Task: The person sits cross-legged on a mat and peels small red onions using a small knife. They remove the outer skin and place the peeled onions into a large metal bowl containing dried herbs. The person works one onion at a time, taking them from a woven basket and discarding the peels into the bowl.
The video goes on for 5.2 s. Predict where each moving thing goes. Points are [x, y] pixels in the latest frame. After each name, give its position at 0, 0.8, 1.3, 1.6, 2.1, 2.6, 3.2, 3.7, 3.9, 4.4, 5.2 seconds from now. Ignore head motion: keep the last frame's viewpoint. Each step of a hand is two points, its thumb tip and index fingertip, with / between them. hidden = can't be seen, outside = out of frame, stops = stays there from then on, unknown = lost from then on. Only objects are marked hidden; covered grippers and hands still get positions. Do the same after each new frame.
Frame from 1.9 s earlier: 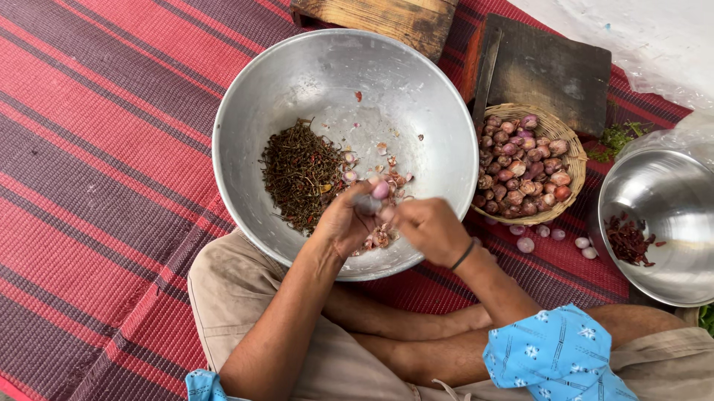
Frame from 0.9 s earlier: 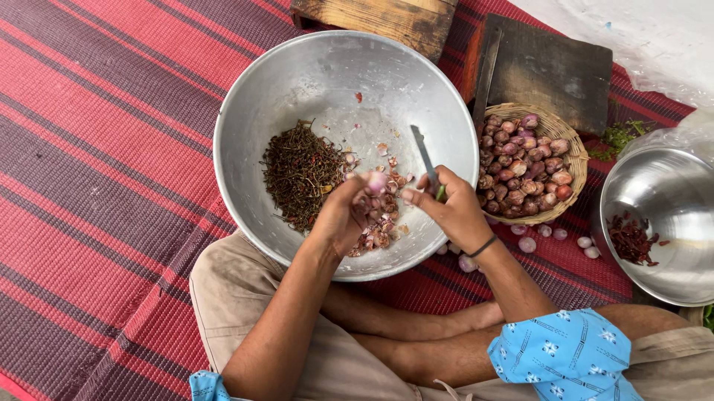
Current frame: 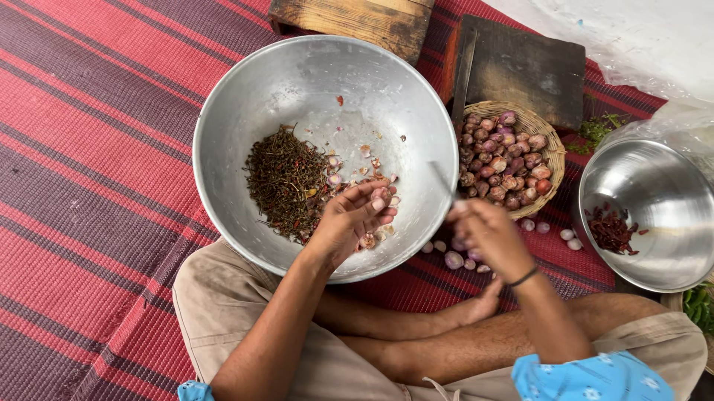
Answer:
small knife with green handle: [448, 189] [387, 185] [379, 195] [386, 179] [385, 194] [400, 168] [401, 177] [399, 196] [397, 195] [392, 192] [388, 201]
small pink-purple onion: [380, 196] [383, 198] [375, 190] [366, 181] [377, 188] [361, 184] [379, 191] [382, 199] [381, 200] [383, 201] [362, 178]
left hand: [378, 202]/[385, 184] [378, 206]/[385, 186] [371, 198]/[378, 174] [361, 185]/[366, 164] [372, 194]/[380, 178] [367, 189]/[362, 171] [380, 204]/[381, 176] [369, 200]/[382, 183] [368, 201]/[383, 183] [370, 200]/[386, 185] [352, 185]/[362, 165]
right hand: [459, 208]/[452, 222] [391, 200]/[392, 226] [387, 204]/[399, 224] [396, 200]/[402, 223] [384, 198]/[387, 227] [409, 181]/[422, 220] [398, 196]/[391, 201] [390, 209]/[408, 213] [387, 211]/[403, 214] [382, 214]/[390, 217] [390, 209]/[415, 218]

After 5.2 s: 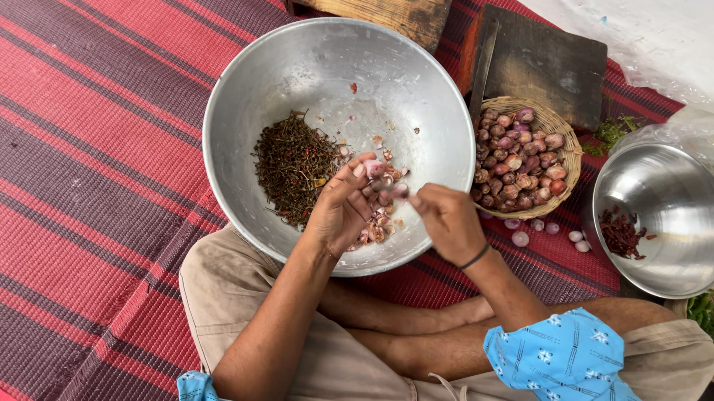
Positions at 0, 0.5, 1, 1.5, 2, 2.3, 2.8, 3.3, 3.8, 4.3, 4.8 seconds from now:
small knife with green handle: [399, 194] [402, 183] [403, 195] [393, 195] [405, 178] [401, 182] [385, 216] [396, 167] [406, 163] [409, 157] [413, 160]
small pink-purple onion: [374, 169] [388, 181] [387, 176] [383, 181] [384, 182] [389, 188] [381, 178] [387, 179] [382, 173] stops
left hand: [364, 175]/[373, 156] [374, 176]/[390, 175] [374, 180]/[386, 167] [375, 172]/[393, 173] [369, 178]/[386, 167] [376, 188]/[397, 172] [369, 175]/[384, 159] [376, 185]/[385, 166] [372, 179]/[380, 158] [371, 179]/[377, 158] [371, 178]/[373, 159]
right hand: [401, 202]/[425, 212] [398, 189]/[398, 203] [387, 217]/[420, 215] [397, 199]/[414, 211] [398, 199]/[418, 209] [398, 198]/[405, 208] [385, 222]/[411, 222] [405, 181]/[407, 206] [402, 185]/[404, 199] [418, 173]/[424, 205] [416, 173]/[418, 201]

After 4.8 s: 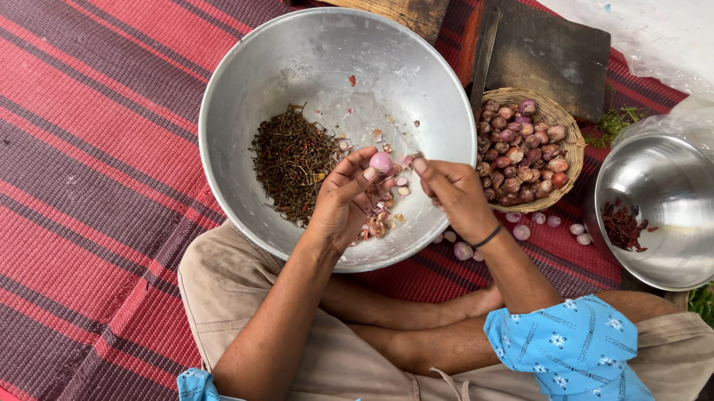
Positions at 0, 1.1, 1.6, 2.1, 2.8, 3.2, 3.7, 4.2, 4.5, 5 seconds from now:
small knife with green handle: [414, 153] [463, 180] [576, 154] [603, 148] [573, 144] [560, 143] [565, 143] [458, 164] [413, 164] [395, 160]
small pink-purple onion: [380, 163] [466, 192] [490, 269] stops
small onion with pale brown skin: hidden hidden hidden hidden hidden hidden hidden [450, 180] [406, 184] [386, 180]
small dark red onion: hidden hidden hidden hidden hidden hidden hidden [420, 187] [376, 194] [358, 192]
left hand: [372, 171]/[374, 152] [399, 200]/[398, 176] [390, 181]/[392, 174] [497, 170]/[532, 146] [489, 163]/[511, 148] [484, 159]/[502, 147] [508, 139]/[513, 123] [454, 196]/[456, 170] [411, 198]/[415, 169] [393, 193]/[394, 164]
right hand: [417, 166]/[419, 194] [452, 213]/[462, 185] [553, 184]/[566, 181] [579, 170]/[587, 173] [556, 164]/[561, 173] [545, 163]/[545, 166] [550, 161]/[543, 171] [464, 194]/[446, 208] [424, 188]/[405, 208] [405, 183]/[384, 197]

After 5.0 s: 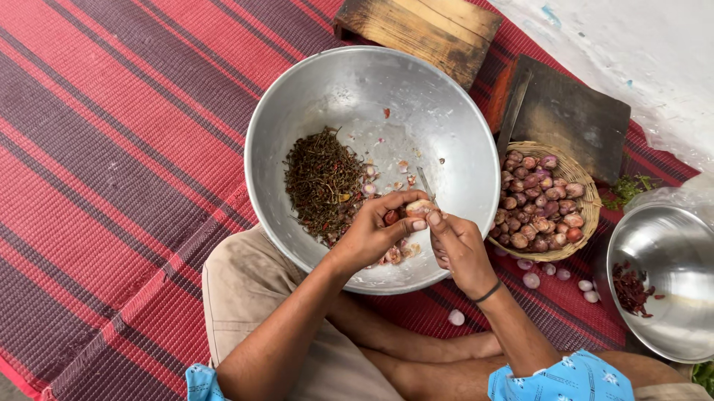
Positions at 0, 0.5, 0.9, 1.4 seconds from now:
small dark red onion: [390, 217] [389, 219] [397, 241] [395, 234]
left hand: [424, 222]/[427, 196] [425, 223]/[424, 203] [412, 209]/[428, 208] [412, 212]/[420, 190]
right hand: [436, 215]/[413, 225] [435, 212]/[426, 237] [443, 206]/[454, 245] [431, 213]/[420, 230]

